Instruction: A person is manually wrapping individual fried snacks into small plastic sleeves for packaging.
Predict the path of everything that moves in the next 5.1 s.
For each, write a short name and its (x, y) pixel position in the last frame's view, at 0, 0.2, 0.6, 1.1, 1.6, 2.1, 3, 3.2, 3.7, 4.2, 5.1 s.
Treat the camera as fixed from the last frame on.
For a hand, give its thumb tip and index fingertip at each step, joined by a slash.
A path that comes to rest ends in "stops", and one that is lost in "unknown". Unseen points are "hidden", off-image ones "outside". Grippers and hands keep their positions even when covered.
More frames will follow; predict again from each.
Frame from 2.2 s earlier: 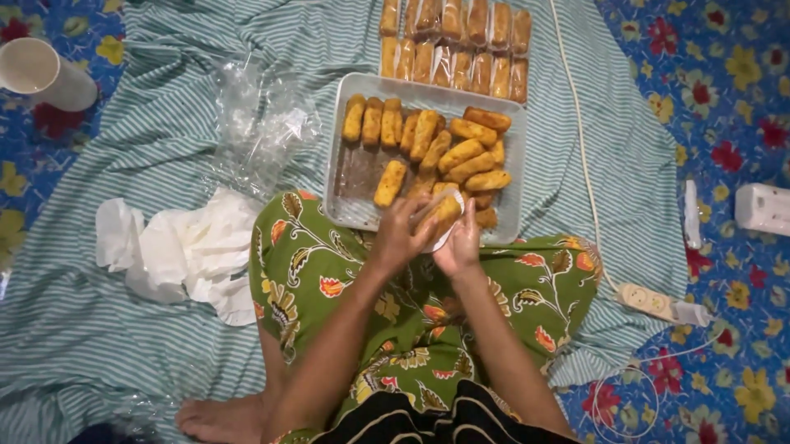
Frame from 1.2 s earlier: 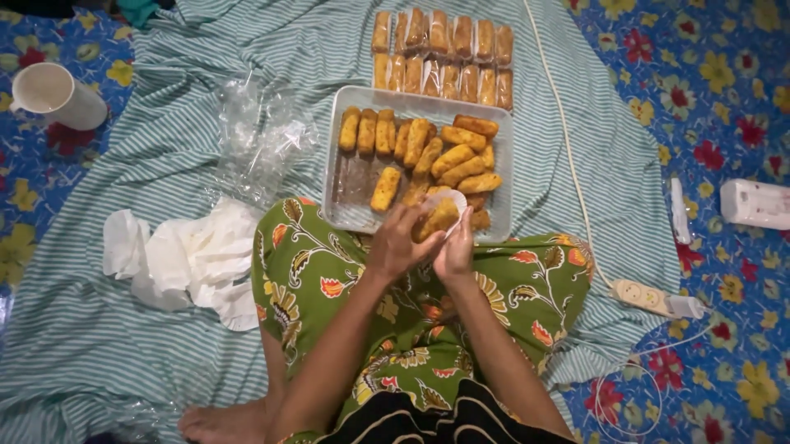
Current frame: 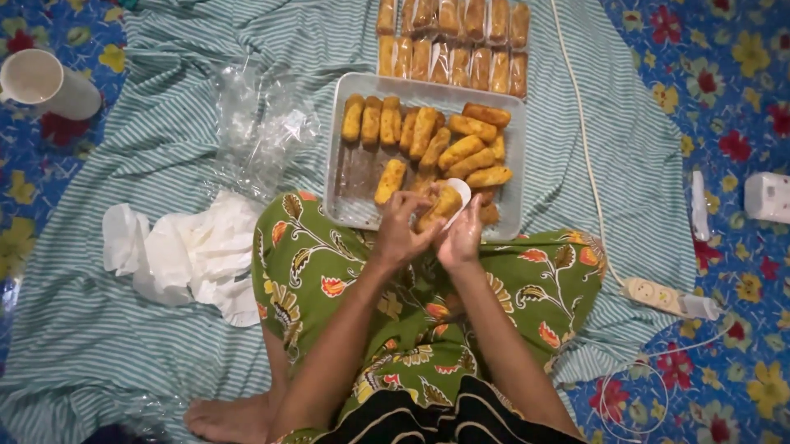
fried snack in white paper liner: (442, 206) (442, 204) (435, 199) (433, 205) (398, 179) (423, 184) (414, 184) (414, 186) (408, 183) stops
left hand: (443, 226)/(431, 206) (449, 233)/(439, 202) (433, 220)/(427, 199) (434, 221)/(423, 202) (401, 193)/(386, 177) (421, 196)/(417, 179) (400, 190)/(398, 174) (402, 178)/(394, 179) (376, 158)/(372, 148) (282, 161)/(266, 149) (263, 141)/(258, 147)
right hand: (482, 192)/(446, 178) (482, 190)/(446, 175) (444, 203)/(440, 182) (447, 217)/(450, 196) (523, 235)/(519, 211) (532, 231)/(524, 211) (529, 226)/(516, 206) stops

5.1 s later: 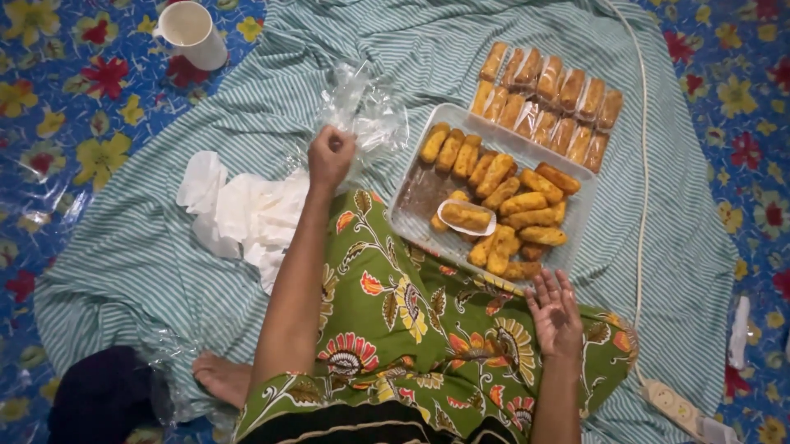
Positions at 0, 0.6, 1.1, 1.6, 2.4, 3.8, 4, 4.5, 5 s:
clear plastic sleeve: (344, 109) (447, 174) (495, 268) (479, 283) (482, 279) (479, 284) (480, 282) (487, 278) (486, 277)
left hand: (350, 138)/(343, 142) (445, 189)/(443, 169) (505, 257)/(499, 241) (486, 241)/(489, 239) (483, 241)/(486, 238) (482, 238)/(481, 249) (482, 238)/(480, 248) (482, 234)/(479, 246) (488, 240)/(484, 251)
right hand: (566, 293)/(559, 271) (550, 274)/(548, 251) (514, 251)/(523, 235) (506, 252)/(503, 242) (500, 250)/(506, 235) (509, 256)/(515, 251) (511, 255)/(517, 253) (524, 248)/(538, 241) (510, 249)/(516, 247)

